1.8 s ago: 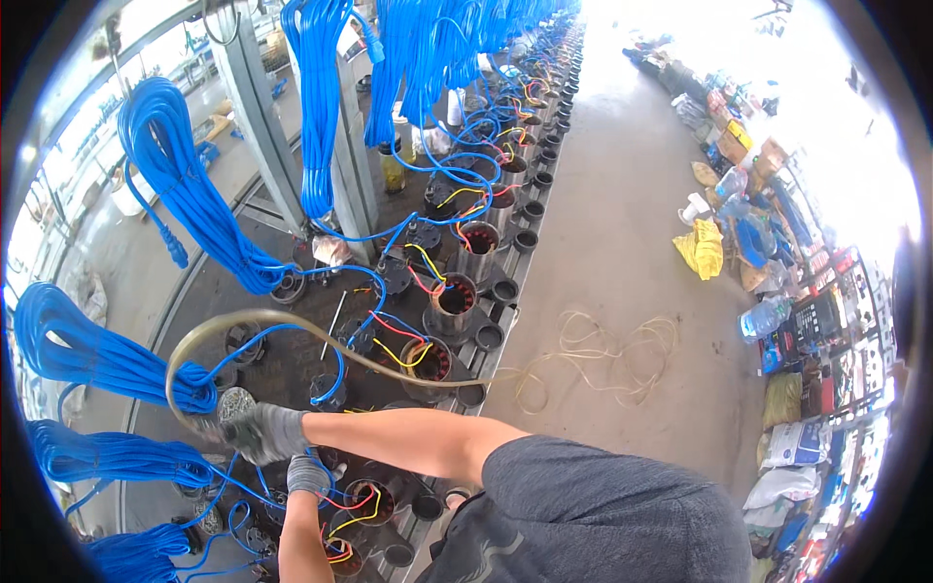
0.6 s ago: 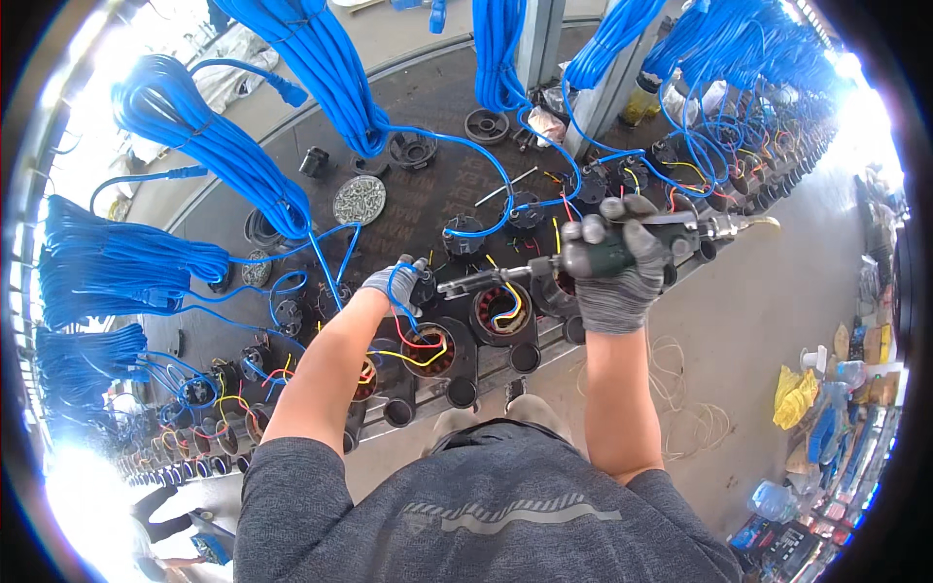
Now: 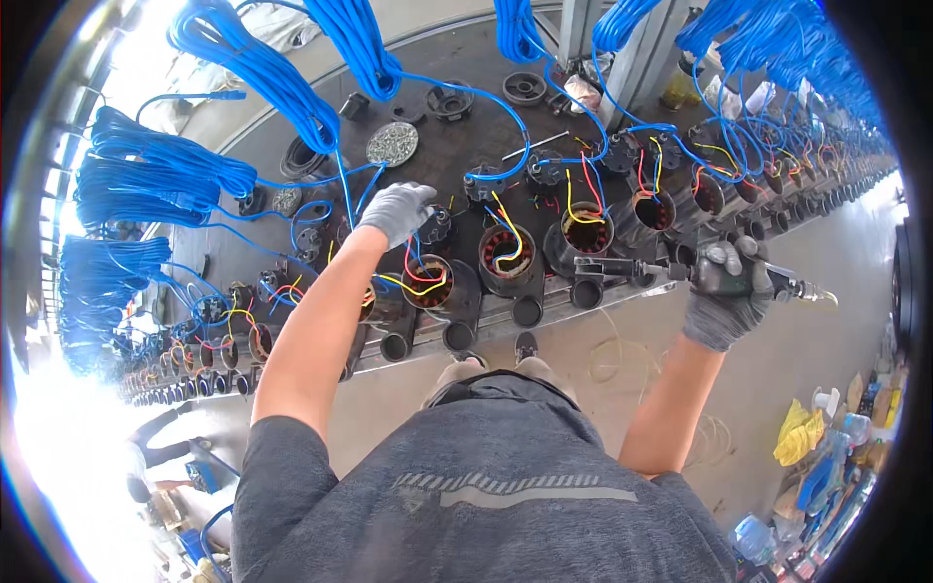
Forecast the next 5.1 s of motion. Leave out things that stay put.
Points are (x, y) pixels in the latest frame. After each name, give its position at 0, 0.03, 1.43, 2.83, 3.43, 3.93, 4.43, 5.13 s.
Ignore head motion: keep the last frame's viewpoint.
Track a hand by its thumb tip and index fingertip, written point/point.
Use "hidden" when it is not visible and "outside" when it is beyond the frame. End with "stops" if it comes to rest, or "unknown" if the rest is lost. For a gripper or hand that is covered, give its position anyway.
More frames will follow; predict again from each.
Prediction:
green pneumatic screwdriver with air hose: (714, 277) (715, 279) (484, 75) (438, 124) (446, 133) (489, 136) (491, 122) (518, 125)
black pump end cap with wires: (483, 184) (483, 184) (483, 184) (482, 198) (476, 207) (484, 203) (485, 200) (508, 198)
left hand: (422, 205)/(425, 192) (430, 207)/(434, 194) (485, 170)/(482, 153) (471, 179)/(483, 174) (480, 194)/(478, 180) (473, 219)/(487, 191) (473, 228)/(487, 190) (512, 221)/(485, 188)
right hand: (761, 275)/(762, 248) (762, 279)/(763, 252) (455, 87)/(453, 78) (418, 149)/(413, 134) (428, 154)/(424, 142) (461, 158)/(459, 145) (461, 146)/(455, 132) (485, 141)/(487, 131)

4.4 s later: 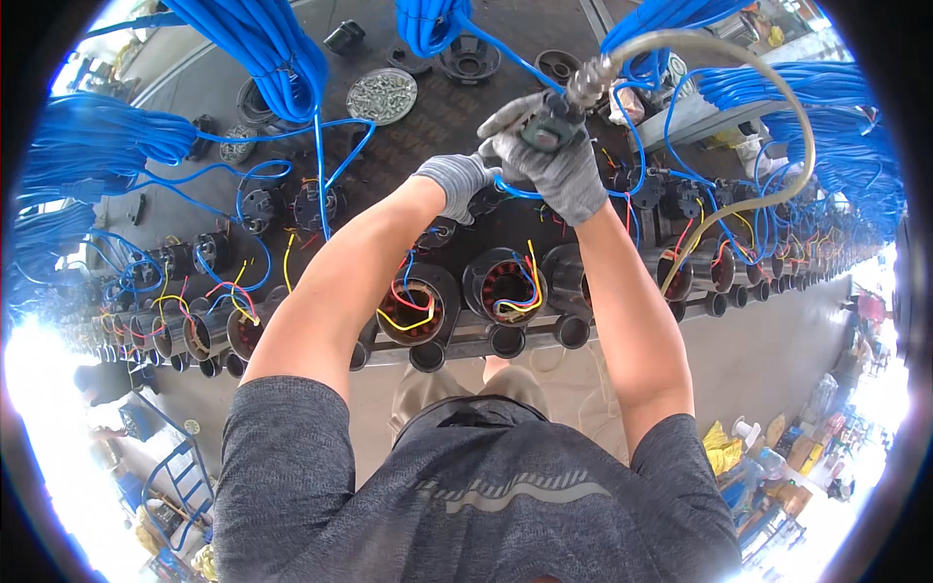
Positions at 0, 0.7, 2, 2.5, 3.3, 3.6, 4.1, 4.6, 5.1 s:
green pneumatic screwdriver with air hose: (545, 128) (575, 142) (557, 131) (571, 135) (536, 109) (537, 105) (549, 128) stops
black pump end cap with wires: (485, 195) (513, 200) (505, 201) stops
left hand: (464, 227)/(488, 182) (512, 229)/(486, 179) (507, 231)/(488, 180) stops
right hand: (495, 147)/(491, 125) (525, 148)/(533, 135) (516, 147)/(521, 134) (516, 152)/(520, 136) (499, 133)/(491, 108) (502, 136)/(498, 120) (508, 140)/(513, 117) (507, 147)/(513, 123) (515, 136)/(521, 131)

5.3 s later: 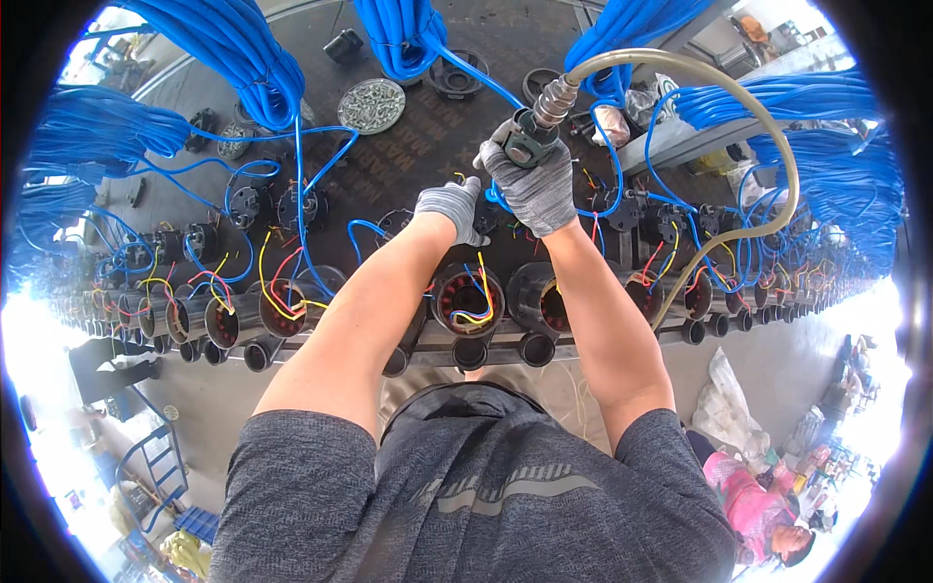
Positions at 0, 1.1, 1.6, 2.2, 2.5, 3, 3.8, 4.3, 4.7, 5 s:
green pneumatic screwdriver with air hose: (528, 141) (488, 231) (493, 101) (598, 225) (673, 321) (694, 424) (717, 404) (747, 474) (755, 435) (770, 389)
black pump end cap with wires: (484, 216) hidden (471, 203) (470, 205) (469, 195) (454, 205) (468, 230) stops
left hand: (481, 245)/(468, 193) (447, 215)/(482, 176) (457, 228)/(466, 189) (458, 229)/(473, 179) (464, 218)/(469, 195) (451, 160)/(445, 182) (422, 229)/(418, 205) (356, 261)/(380, 227) (290, 307)/(308, 277) (541, 394)/(512, 352)
right hand: (485, 148)/(493, 144) (444, 245)/(437, 210) (449, 115)/(456, 113) (613, 200)/(630, 189) (698, 314)/(718, 287) (730, 436)/(739, 408) (743, 405)/(744, 397) (767, 489)/(769, 482) (778, 441)/(779, 434) (792, 389)/(796, 378)

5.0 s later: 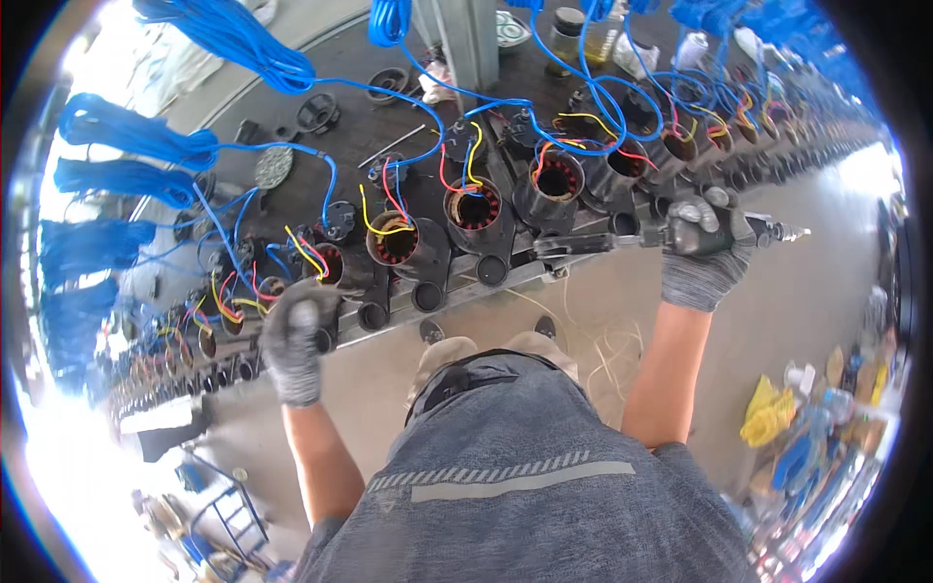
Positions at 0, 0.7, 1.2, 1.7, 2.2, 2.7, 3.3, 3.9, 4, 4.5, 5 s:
green pneumatic screwdriver with air hose: (703, 233) (447, 62) (345, 88) (328, 104) (330, 112) (328, 119) (339, 116) (321, 140) (322, 140) (337, 134) (346, 144)
black pump end cap with wires: (386, 173) (386, 173) (386, 173) (386, 173) (386, 173) (386, 173) (401, 179) (391, 186) (390, 187) (382, 193) (392, 195)
left hand: (313, 300)/(308, 281) (385, 161)/(390, 136) (380, 166)/(388, 148) (387, 173)/(384, 161) (381, 182)/(388, 165) (373, 179)/(380, 168) (402, 171)/(410, 140) (377, 212)/(384, 178) (374, 207)/(386, 172) (379, 209)/(386, 165) (387, 208)/(392, 177)
right hand: (741, 218)/(735, 199) (437, 36)/(427, 20) (325, 107)/(324, 99) (309, 131)/(309, 123) (312, 146)/(310, 137) (313, 152)/(310, 141) (323, 144)/(322, 136) (308, 167)/(305, 155) (308, 165)/(307, 152) (320, 155)/(315, 149) (325, 168)/(319, 149)

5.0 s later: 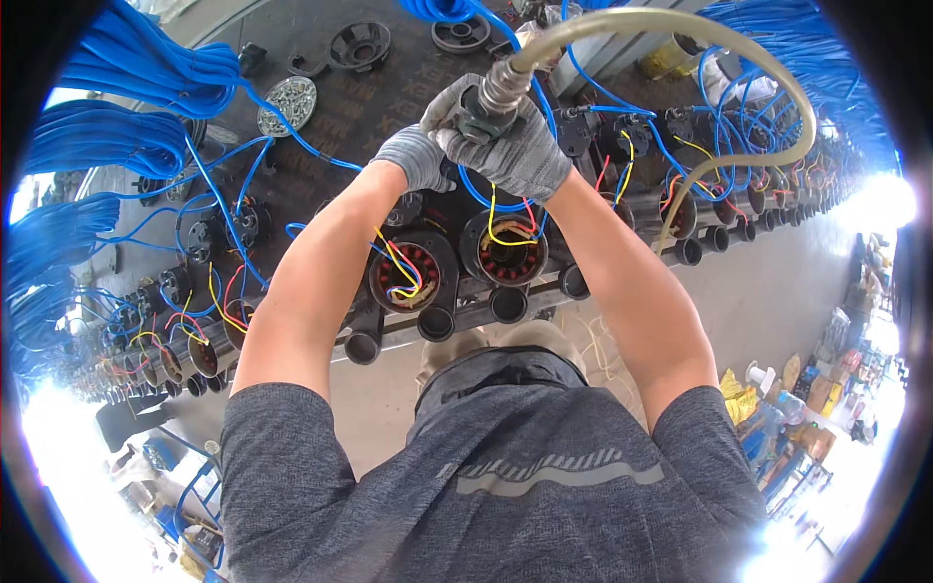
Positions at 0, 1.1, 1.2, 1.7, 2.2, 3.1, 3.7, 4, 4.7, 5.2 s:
green pneumatic screwdriver with air hose: (484, 114) (461, 103) (467, 86) (526, 94) (681, 136) (766, 239) (754, 229) (749, 224) (782, 247) (781, 244)
black pump end cap with wires: (455, 168) (452, 167) (455, 164) (455, 161) (442, 161) (629, 324) (636, 367) (628, 349) (581, 286) (641, 316)
left hand: (445, 182)/(455, 145) (448, 172)/(459, 132) (440, 178)/(457, 144) (469, 176)/(475, 131) (411, 107)/(438, 126) (563, 280)/(545, 250) (600, 360)/(553, 317) (591, 368)/(549, 319) (519, 289)/(515, 230) (637, 337)/(575, 217)
right hand: (440, 140)/(432, 108) (430, 120)/(436, 106) (422, 116)/(427, 101) (474, 115)/(474, 99) (679, 115)/(685, 93) (796, 229)/(801, 214) unknown

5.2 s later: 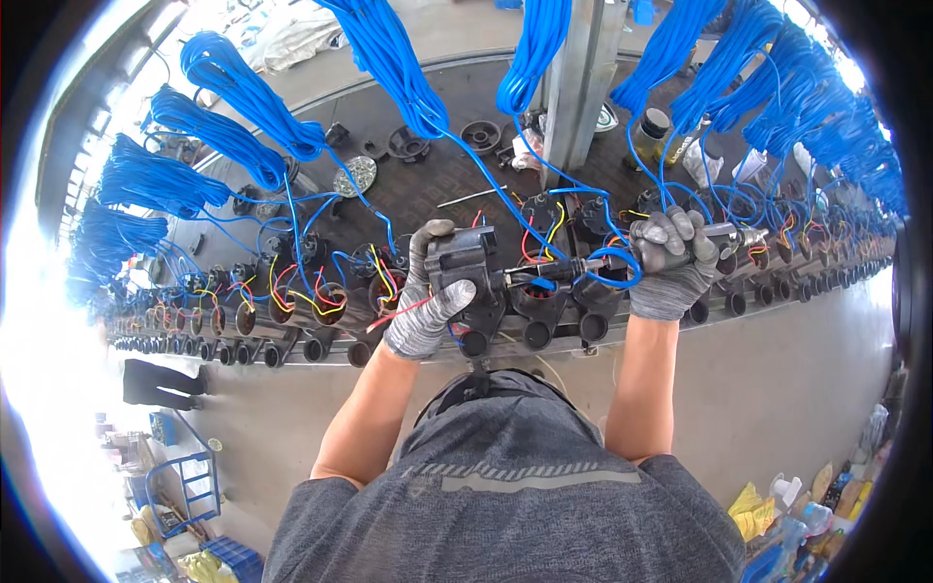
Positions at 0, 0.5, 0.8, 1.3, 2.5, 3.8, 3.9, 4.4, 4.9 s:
green pneumatic screwdriver with air hose: (663, 251) (657, 230) (662, 237) (677, 224) (753, 332) (780, 389) (777, 366) (765, 308) (635, 158)
black pump end cap with wires: (464, 268) (448, 273) (426, 274) (384, 231) hidden hidden hidden (462, 236) (462, 236)
left hand: (476, 293)/(449, 226) (482, 321)/(444, 260) (461, 323)/(417, 244) (358, 213)/(368, 197) (472, 234)/(459, 214) (642, 532)/(656, 521) (652, 549)/(665, 538) (556, 334)/(556, 317) (549, 192)/(568, 176)
right hand: (703, 241)/(705, 222) (678, 201)/(674, 187) (691, 218)/(695, 191) (709, 202)/(707, 184) (793, 327)/(791, 309) (803, 381)/(806, 366) (802, 374)/(803, 360) (802, 303)/(797, 286) (639, 132)/(638, 127)

